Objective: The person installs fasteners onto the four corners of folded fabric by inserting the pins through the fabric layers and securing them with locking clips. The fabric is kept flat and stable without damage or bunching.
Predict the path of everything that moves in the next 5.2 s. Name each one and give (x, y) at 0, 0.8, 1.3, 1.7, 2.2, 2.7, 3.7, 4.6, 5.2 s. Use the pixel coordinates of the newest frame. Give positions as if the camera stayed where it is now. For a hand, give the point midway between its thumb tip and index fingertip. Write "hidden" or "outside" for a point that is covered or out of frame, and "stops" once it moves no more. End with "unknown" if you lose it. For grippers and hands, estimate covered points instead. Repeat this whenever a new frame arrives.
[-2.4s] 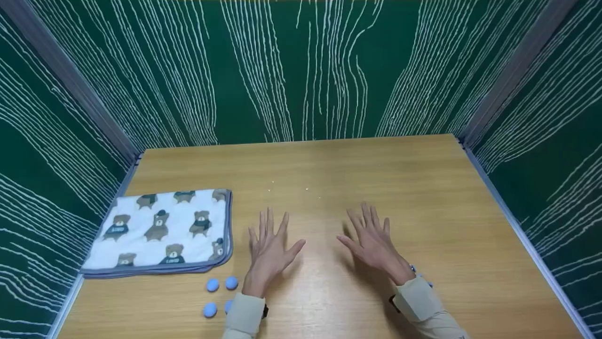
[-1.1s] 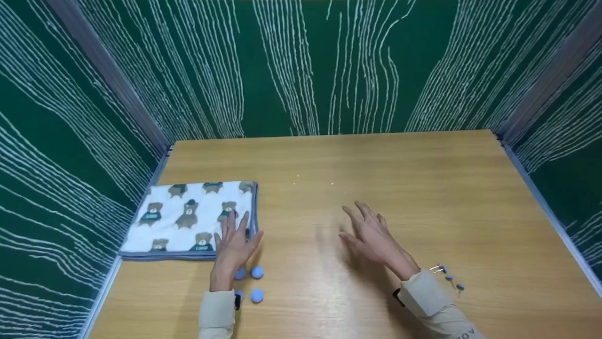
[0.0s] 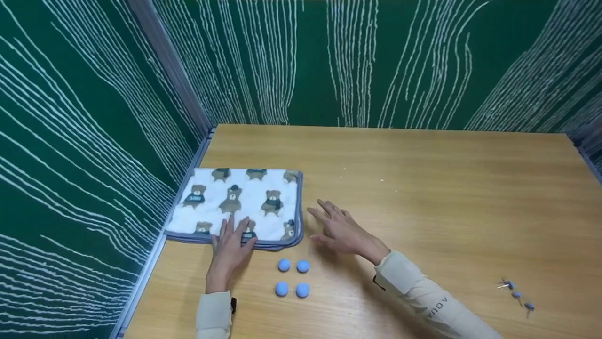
folded bear-print fabric: (235, 205) (235, 205) (235, 205) (238, 203) (251, 200) (273, 196) (312, 198) (358, 204) (376, 211)
right hand: (323, 221) (295, 233) (293, 236) (298, 235) (312, 230) (334, 227) (379, 230) (428, 237) (446, 244)

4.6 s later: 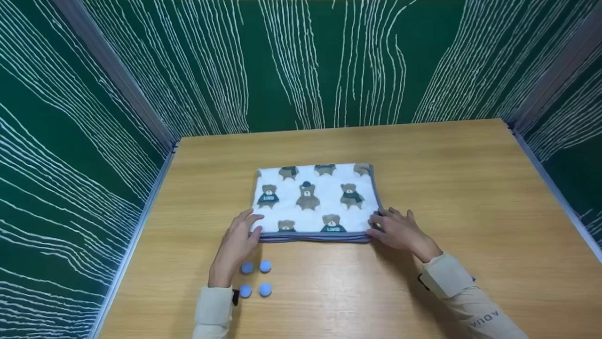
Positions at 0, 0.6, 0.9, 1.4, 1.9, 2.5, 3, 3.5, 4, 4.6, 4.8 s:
folded bear-print fabric: (313, 201) (329, 205) (335, 206) (341, 208) (341, 209) (344, 218) (344, 223) stops
left hand: (275, 220) (329, 227) (340, 237) (341, 245) (342, 247) (344, 260) (343, 267) (343, 272) (363, 273) (403, 277) (410, 275)
right hand: (380, 224) (397, 229) (404, 230) (415, 234) (402, 246) (405, 260) (406, 266) (409, 270) (443, 263) (483, 271) (485, 274)

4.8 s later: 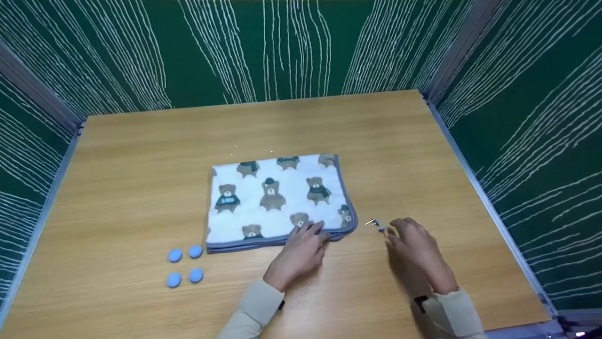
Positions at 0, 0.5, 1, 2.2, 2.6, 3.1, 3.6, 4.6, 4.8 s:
blue-headed fastener pin: hidden hidden hidden (385, 232) (379, 227) (373, 224) (369, 220) (365, 210) (363, 209)
left hand: (339, 238) (357, 232) (356, 226) (348, 220) (347, 218) (343, 214) (339, 212) (334, 204) (332, 203)
right hand: (402, 228) (401, 233) (402, 238) (394, 231) (389, 226) (384, 220) (379, 216) (375, 207) (373, 206)

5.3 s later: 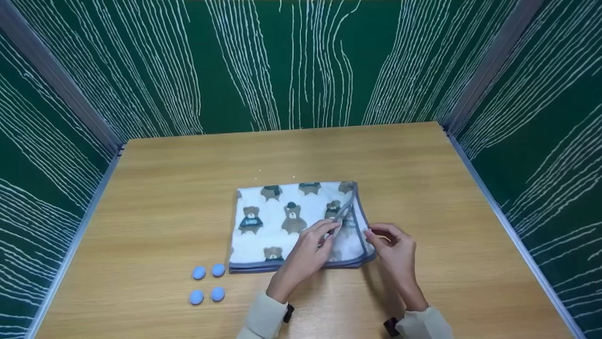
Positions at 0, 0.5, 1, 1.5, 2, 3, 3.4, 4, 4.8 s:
blue-headed fastener pin: (368, 230) (355, 226) (348, 224) (348, 226) hidden hidden hidden hidden hidden
left hand: (349, 228) (349, 227) (351, 229) (356, 232) (359, 241) (344, 254) (324, 252) (298, 252) (273, 253)
right hand: (379, 228) (366, 223) (361, 223) stops

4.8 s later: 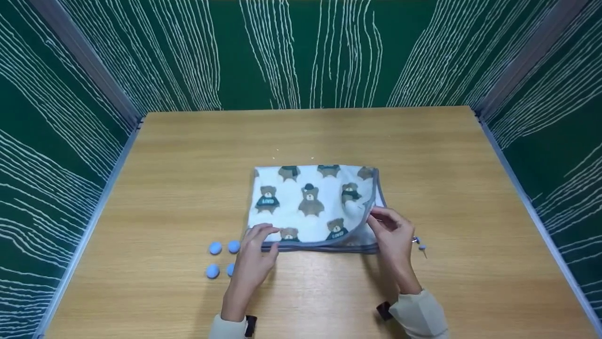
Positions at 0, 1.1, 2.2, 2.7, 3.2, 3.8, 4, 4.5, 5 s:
round blue locking clip: (230, 270) hidden (236, 268) (240, 270) (243, 266) (260, 252) (271, 248) (282, 241) (296, 235)
left hand: (291, 234) (261, 250) (257, 262) (258, 268) (261, 262) (279, 249) (287, 244) (298, 238) (312, 233)

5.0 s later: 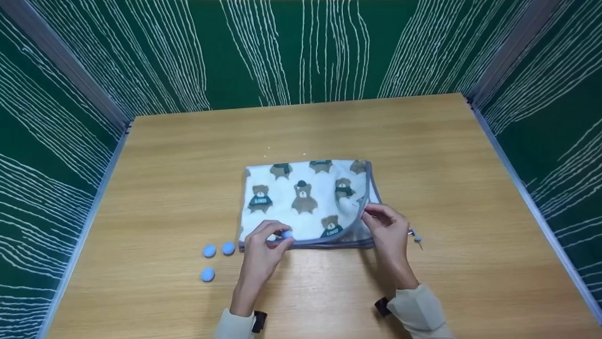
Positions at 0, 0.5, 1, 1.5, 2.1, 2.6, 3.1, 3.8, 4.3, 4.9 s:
round blue locking clip: (287, 234) (295, 228) (308, 221) (317, 214) (325, 209) (330, 206) (336, 205) (345, 203) (348, 205) (352, 206)
left hand: (305, 231) (315, 226) (326, 219) (335, 212) (342, 207) (347, 205) (352, 203) (360, 201) (365, 203) (370, 204)

